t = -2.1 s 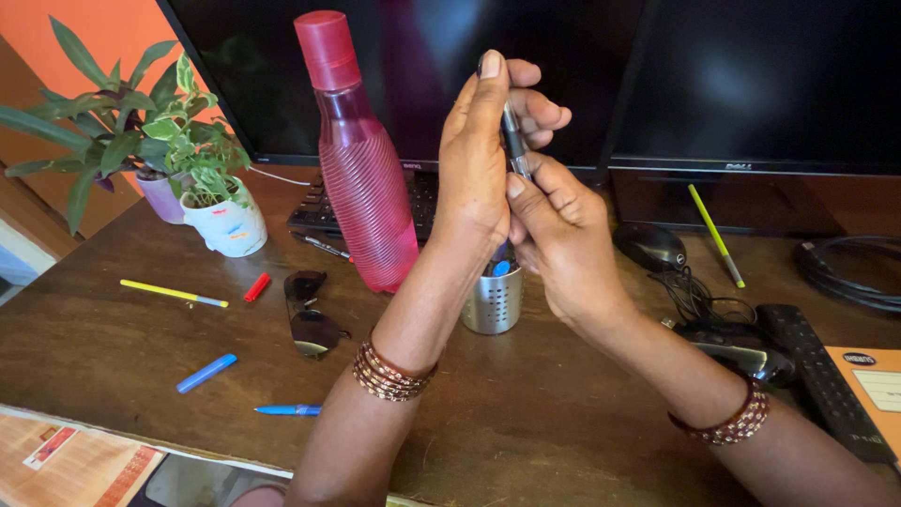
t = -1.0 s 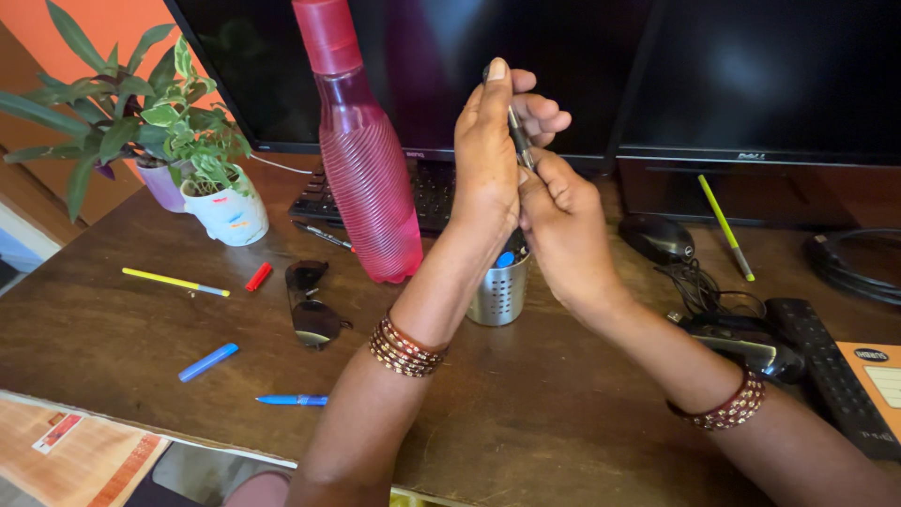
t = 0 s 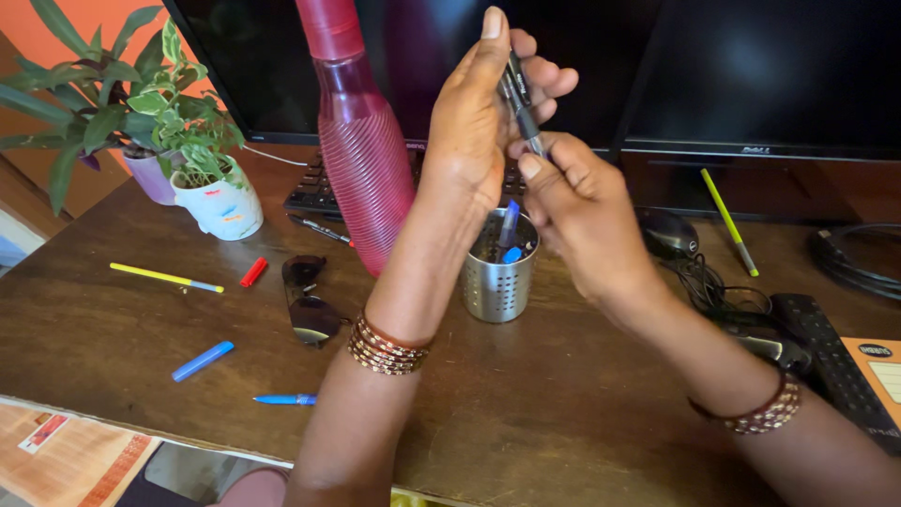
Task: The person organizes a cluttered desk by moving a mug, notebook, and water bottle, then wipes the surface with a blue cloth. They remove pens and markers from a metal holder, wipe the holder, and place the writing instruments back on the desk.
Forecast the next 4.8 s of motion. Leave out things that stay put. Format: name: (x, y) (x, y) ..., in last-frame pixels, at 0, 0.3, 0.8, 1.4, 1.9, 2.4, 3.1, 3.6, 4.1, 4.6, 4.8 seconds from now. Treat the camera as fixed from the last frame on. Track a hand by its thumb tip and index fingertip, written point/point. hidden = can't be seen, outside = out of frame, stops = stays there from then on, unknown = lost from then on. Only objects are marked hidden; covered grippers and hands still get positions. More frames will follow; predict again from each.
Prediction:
pen with black grip: (536, 146) (526, 156) (549, 133) (534, 144) (508, 207) (595, 222) outside outside outside outside outside
clear black pen cap: (515, 85) (511, 103) (534, 81) (515, 93) outside (479, 41) outside outside outside outside outside
left hand: (486, 24)/(524, 47) (490, 30)/(519, 58) (513, 38)/(570, 31) (511, 41)/(537, 57) outside (460, 5)/(467, 20) outside outside outside outside (899, 480)/(895, 472)
right hand: (528, 162)/(512, 158) (513, 170)/(498, 140) (563, 138)/(527, 160) (538, 148)/(506, 162) (515, 230)/(478, 194) (617, 274)/(603, 225) outside outside outside outside outside

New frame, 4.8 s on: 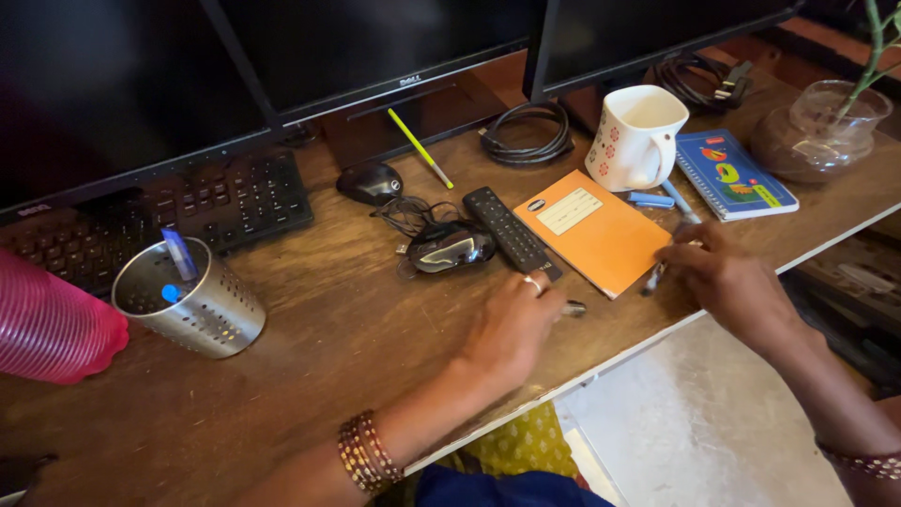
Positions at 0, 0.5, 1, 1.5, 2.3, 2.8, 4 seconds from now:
pen with black grip: (659, 269) (635, 293) (589, 255) (539, 176) (497, 195) stops
clear black pen cap: (572, 308) (555, 311) (549, 322) (546, 322) (518, 343) stops
clear pen with dark blue grip: (189, 277) (189, 277) (189, 277) (189, 277) hidden hidden (134, 271)
translucent dark blue pen cap: (177, 252) (177, 252) (177, 252) (177, 252) (177, 252) hidden (109, 237)
left hand: (555, 315)/(553, 310) (532, 312)/(539, 307) (524, 321)/(531, 309) (529, 323)/(530, 307) outside outside (90, 217)/(76, 200)
right hand: (686, 278)/(663, 256) (669, 305)/(634, 275) (619, 270)/(611, 253) (577, 216)/(560, 199) outside outside (77, 193)/(81, 177)

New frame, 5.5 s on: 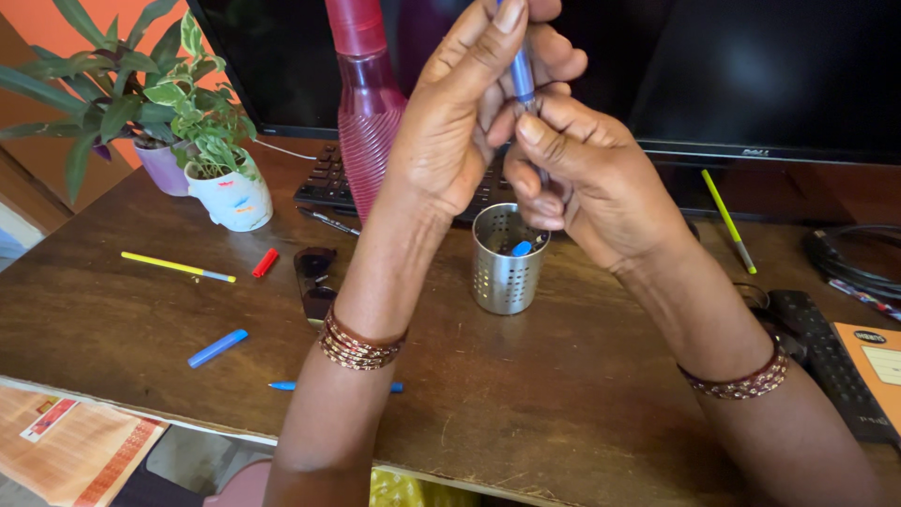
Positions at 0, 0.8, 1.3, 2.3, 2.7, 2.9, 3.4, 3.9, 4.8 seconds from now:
clear pen with dark blue grip: (534, 124) (512, 126) (449, 192) (418, 242) (482, 295) (607, 344) outside outside outside
translucent dark blue pen cap: (520, 68) (494, 78) (288, 9) outside (588, 50) (610, 71) (810, 371) outside outside
light blue striped pen: (520, 186) (533, 199) hidden hidden hidden hidden hidden hidden hidden
left hand: (497, 13)/(542, 17) (486, 21)/(509, 19) outside (497, 23)/(491, 18) (500, 48)/(508, 13) (560, 95)/(572, 47) (772, 383)/(783, 359) outside outside
right hand: (529, 120)/(500, 136) (499, 128)/(485, 141) (448, 216)/(449, 214) (446, 264)/(434, 235) (514, 321)/(511, 299) (637, 381)/(640, 356) outside outside outside

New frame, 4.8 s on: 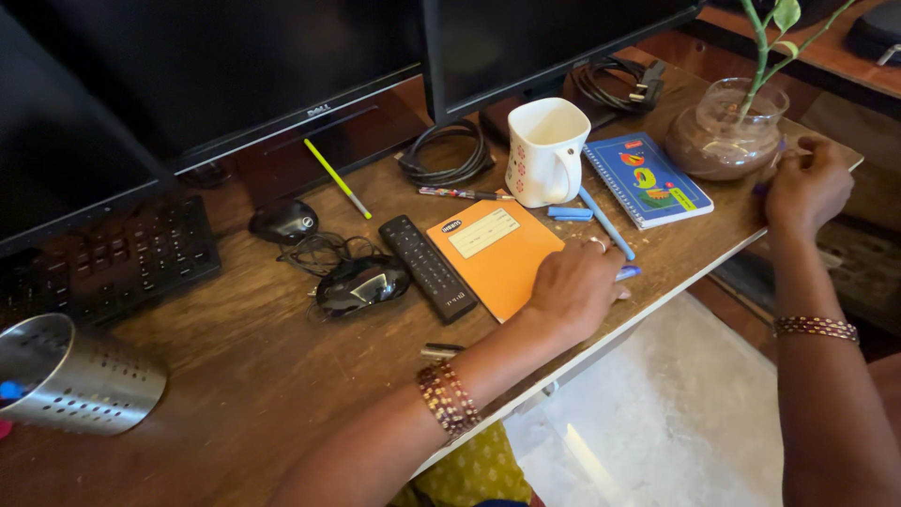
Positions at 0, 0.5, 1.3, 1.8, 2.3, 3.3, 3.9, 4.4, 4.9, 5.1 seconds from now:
translucent dark blue pen cap: (626, 273) (605, 286) hidden hidden hidden hidden hidden hidden hidden hidden
light blue pen cap with clip: (10, 390) (10, 390) (10, 390) (10, 390) (10, 390) outside outside outside outside outside
left hand: (625, 284)/(613, 272) (435, 337)/(430, 320) outside unknown
right hand: (797, 163)/(805, 147) (825, 178)/(821, 162) (487, 185)/(465, 177) outside outside outside outside outside outside outside

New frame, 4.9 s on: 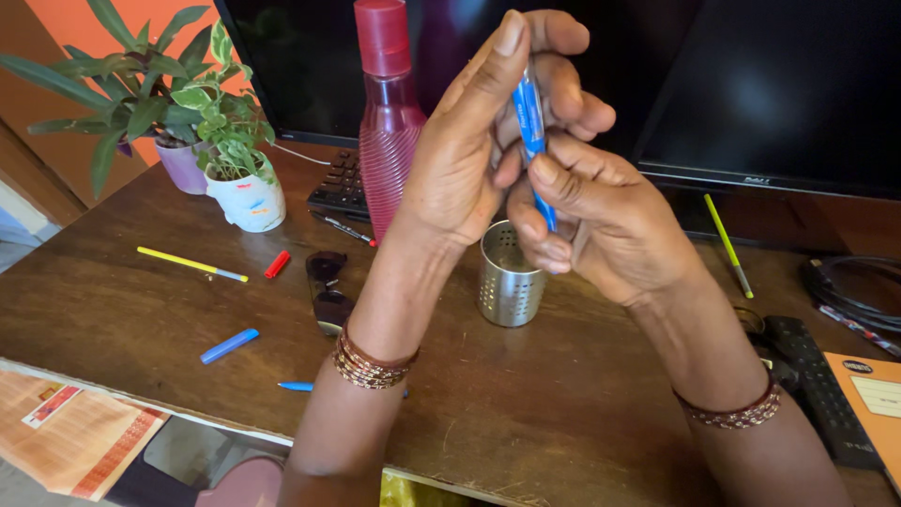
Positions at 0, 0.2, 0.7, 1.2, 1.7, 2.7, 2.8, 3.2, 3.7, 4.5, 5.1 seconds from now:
light blue pen cap with clip: (527, 106) (520, 108) (272, 42) (499, 265) (599, 363) stops
blue pen with white stripes: (541, 183) (534, 188) (460, 232) (619, 235) (623, 352) stops
short pencil: hidden hidden hidden hidden hidden (570, 224) (570, 224) (570, 224) (580, 235) (586, 242) (609, 270)
perforated metal pen holder: (512, 277) (512, 277) (512, 277) (512, 277) (512, 277) (547, 222) (553, 213) (576, 195) (585, 191) (500, 262) (502, 266)
left hand: (493, 26)/(571, 56) (491, 27)/(557, 55) outside/(255, 4) (629, 325)/(625, 303) (648, 308)/(620, 298) (529, 191)/(552, 179) (536, 177)/(562, 158) (552, 147)/(587, 114) (564, 173)/(577, 149) (497, 197)/(497, 201) (509, 204)/(510, 209)
right hand: (546, 159)/(509, 177) (531, 160)/(500, 175) (451, 254)/(449, 253) (645, 239)/(637, 237) (614, 243)/(626, 233) (577, 214)/(576, 195) (588, 201)/(589, 185) (610, 167)/(610, 133) (553, 233)/(568, 234) (619, 228)/(601, 225) (613, 201)/(610, 191)

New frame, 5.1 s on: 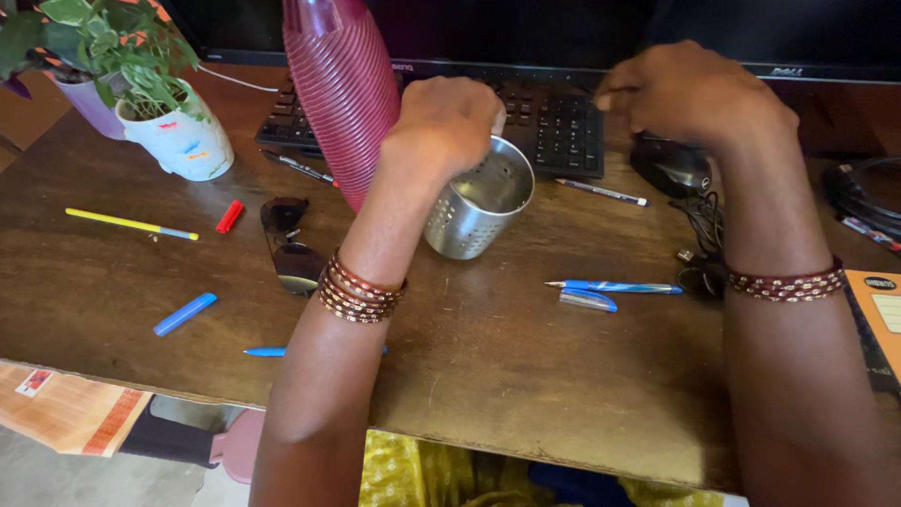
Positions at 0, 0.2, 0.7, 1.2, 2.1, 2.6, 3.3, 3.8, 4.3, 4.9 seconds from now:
light blue pen cap with clip: (588, 300) (588, 300) (588, 300) (588, 300) (588, 300) (570, 310) (623, 329) (681, 351) stops
blue pen with white stripes: (615, 286) (615, 286) (615, 286) (615, 286) (615, 286) (579, 304) (625, 345) (673, 389) stops
perforated metal pen holder: (479, 200) (482, 206) (497, 218) (481, 222) stops
blue cloth: (570, 482) (570, 482) (570, 482) (570, 482) outside outside outside outside outside (559, 488)
left hand: (482, 124)/(485, 130) (484, 136)/(495, 137) (511, 164)/(503, 139) outside/(633, 481) outside/(538, 477) outside outside/(425, 498) outside/(483, 481) outside/(516, 450) (517, 434)/(517, 377)
right hand: (607, 109)/(604, 98) (599, 120)/(592, 102) (532, 148)/(524, 145) (716, 341)/(688, 300) (561, 493)/(553, 432) (600, 356)/(581, 307) (643, 335)/(632, 292) outside outside/(544, 488) outside/(568, 497)

